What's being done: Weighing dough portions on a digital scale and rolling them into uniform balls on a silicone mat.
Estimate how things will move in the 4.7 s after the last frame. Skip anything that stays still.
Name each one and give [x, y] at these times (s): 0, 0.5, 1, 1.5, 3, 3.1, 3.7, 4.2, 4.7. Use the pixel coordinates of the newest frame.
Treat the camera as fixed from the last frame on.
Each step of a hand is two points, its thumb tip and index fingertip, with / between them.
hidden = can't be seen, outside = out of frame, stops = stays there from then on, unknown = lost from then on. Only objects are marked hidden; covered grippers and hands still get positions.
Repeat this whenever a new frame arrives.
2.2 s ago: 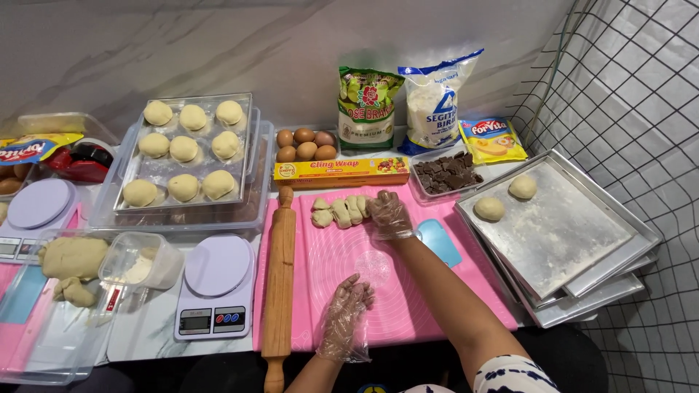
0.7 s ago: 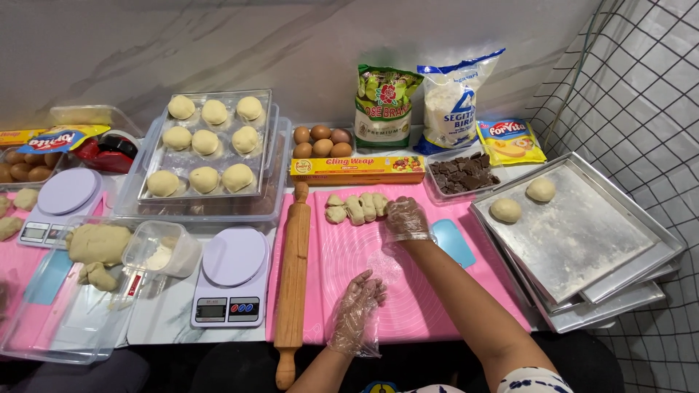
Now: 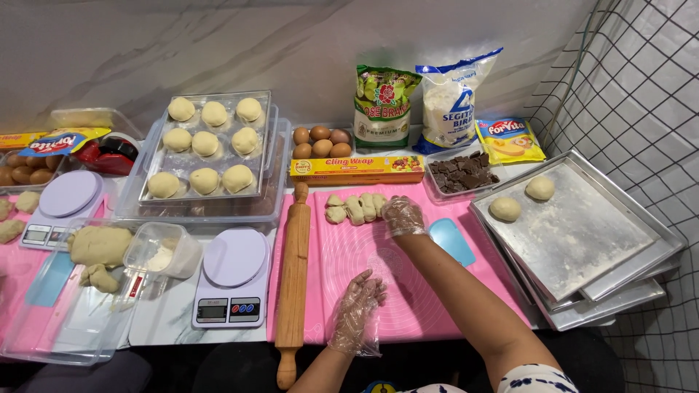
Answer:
small dough portion: hidden hidden [398, 220] [401, 215] hidden hidden hidden [392, 282] [390, 282]
left hand: [369, 287]/[371, 271] [370, 287]/[371, 272] [370, 287]/[371, 272] [370, 287]/[372, 272] [373, 285]/[370, 273] [373, 283]/[369, 276] [376, 289]/[376, 283] [372, 284]/[393, 278] [390, 295]/[386, 277]
right hand: [391, 234]/[393, 221] [395, 241]/[398, 223] [414, 242]/[392, 208] [401, 219]/[400, 221] [385, 273]/[383, 245] [372, 291]/[364, 269] [393, 287]/[381, 281] [403, 287]/[397, 273] [374, 282]/[369, 282]

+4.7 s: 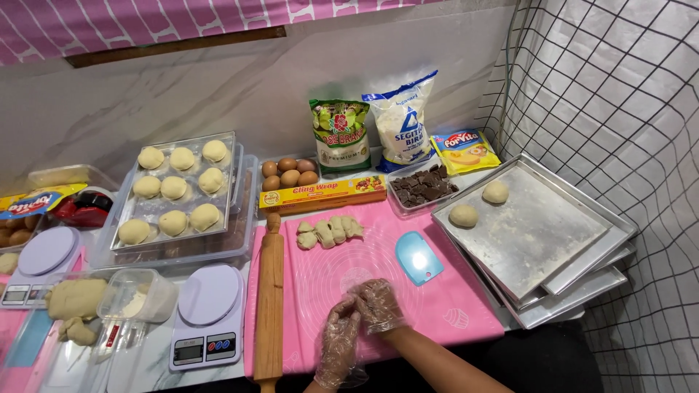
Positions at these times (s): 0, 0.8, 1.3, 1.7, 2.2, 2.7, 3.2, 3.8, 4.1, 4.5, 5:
right hand: [349, 303]/[345, 304] [360, 290]/[363, 276] [365, 287]/[364, 277] [366, 282]/[367, 276] [368, 284]/[368, 278] [367, 286]/[366, 279] [370, 285]/[369, 277] [398, 278]/[382, 277] [403, 282]/[388, 275] [404, 269]/[413, 244] [405, 275]/[424, 221]

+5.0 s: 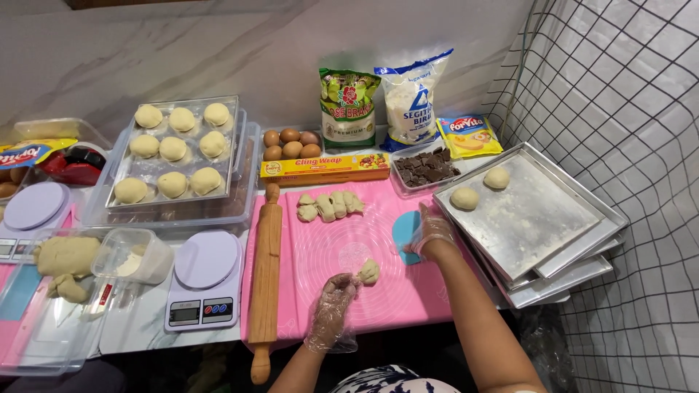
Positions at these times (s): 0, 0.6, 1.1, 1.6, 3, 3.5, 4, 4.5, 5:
blue plastic dough scraper: [406, 236] [366, 190] [351, 204] [349, 203] [335, 204] [332, 211] [388, 228] [383, 222] [328, 220]
left hand: [357, 292]/[356, 277] [351, 288]/[351, 277] [349, 285]/[351, 275] [349, 286]/[352, 277] [356, 289]/[357, 282] [355, 286]/[356, 277] [354, 287]/[355, 274] [350, 275]/[344, 261] [356, 288]/[346, 270]
right hand: [402, 251]/[423, 200] [374, 193]/[367, 190] [362, 196]/[354, 194] [362, 199]/[349, 198] [358, 214]/[340, 195] [342, 218]/[339, 203] [385, 231]/[394, 223] [381, 213]/[377, 216] [341, 222]/[331, 219]

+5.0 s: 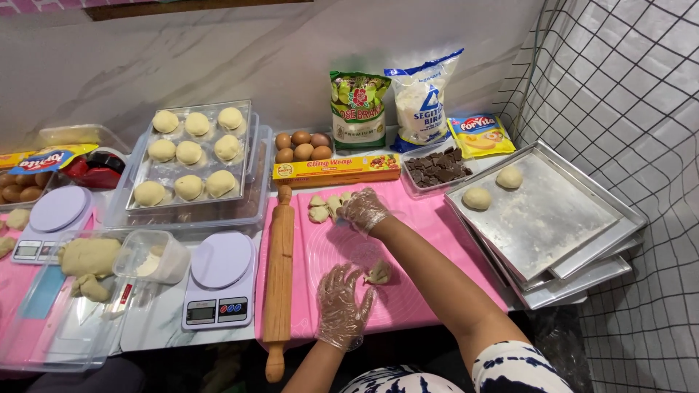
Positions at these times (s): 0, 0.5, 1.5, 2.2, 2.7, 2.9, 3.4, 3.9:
blue plastic dough scraper: [342, 221] [350, 236] [426, 251] stops
small dough portion: [379, 273] [379, 273] [379, 273] [382, 273] [364, 265] [358, 261] [373, 279] hidden
left hand: [371, 288]/[361, 270] [372, 290]/[363, 269] [398, 283]/[374, 244] [403, 279]/[388, 261] [379, 261]/[383, 252] [377, 255]/[374, 247] [397, 273]/[386, 279] [405, 278]/[401, 265]
right hand: [355, 222]/[345, 220] [368, 245]/[340, 225] [426, 235]/[416, 235] [422, 233]/[417, 240] [423, 234]/[419, 237] [423, 239]/[418, 241] [425, 227]/[412, 243] [425, 227]/[407, 245]

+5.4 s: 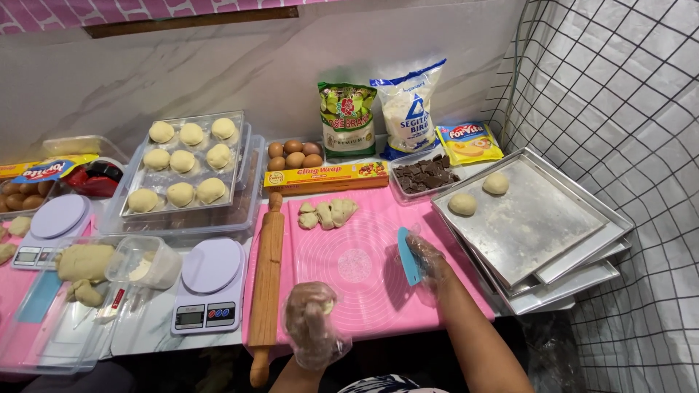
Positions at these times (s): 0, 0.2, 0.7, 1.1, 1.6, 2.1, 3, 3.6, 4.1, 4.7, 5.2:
blue plastic dough scraper: [407, 257] [409, 257] [406, 257] [403, 257] [384, 270] [389, 267] [381, 266] [377, 266] [354, 195] [338, 211] [332, 216]
small dough portion: [324, 307] [311, 305] [344, 294] [344, 294] [344, 294] [338, 294] [365, 283] stops
left hand: [314, 307]/[322, 300] [343, 333]/[313, 299] [364, 290]/[345, 249] [349, 301]/[327, 272] [335, 302]/[311, 275] [316, 293]/[303, 275] [340, 293]/[323, 268] [367, 300]/[359, 274] [364, 300]/[356, 275] [364, 300]/[351, 276] [364, 295]/[344, 272]
right hand: [404, 236]/[391, 251] [405, 239]/[397, 246] [403, 235]/[389, 253] [400, 238]/[389, 249] [384, 253]/[380, 236] [323, 310]/[331, 299] [384, 262]/[383, 246] [379, 244]/[380, 238] [366, 190]/[359, 188] [350, 207]/[344, 202] [338, 224]/[334, 207]

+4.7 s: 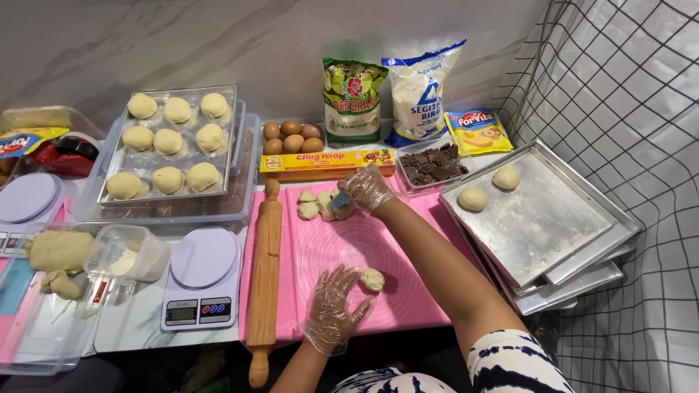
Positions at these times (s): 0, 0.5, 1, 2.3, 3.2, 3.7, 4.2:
blue plastic dough scraper: [341, 200] [335, 205] [335, 203] [371, 197] [378, 190] [354, 199] [331, 223]
left hand: [371, 299]/[358, 273] [372, 294]/[352, 269] [370, 291]/[346, 265] [365, 290]/[338, 263] stops
right hand: [353, 195]/[347, 190] [341, 214]/[336, 195] [344, 211]/[340, 192] [364, 196]/[356, 205] [380, 173]/[391, 164] [339, 210]/[344, 195] [320, 230]/[334, 212]

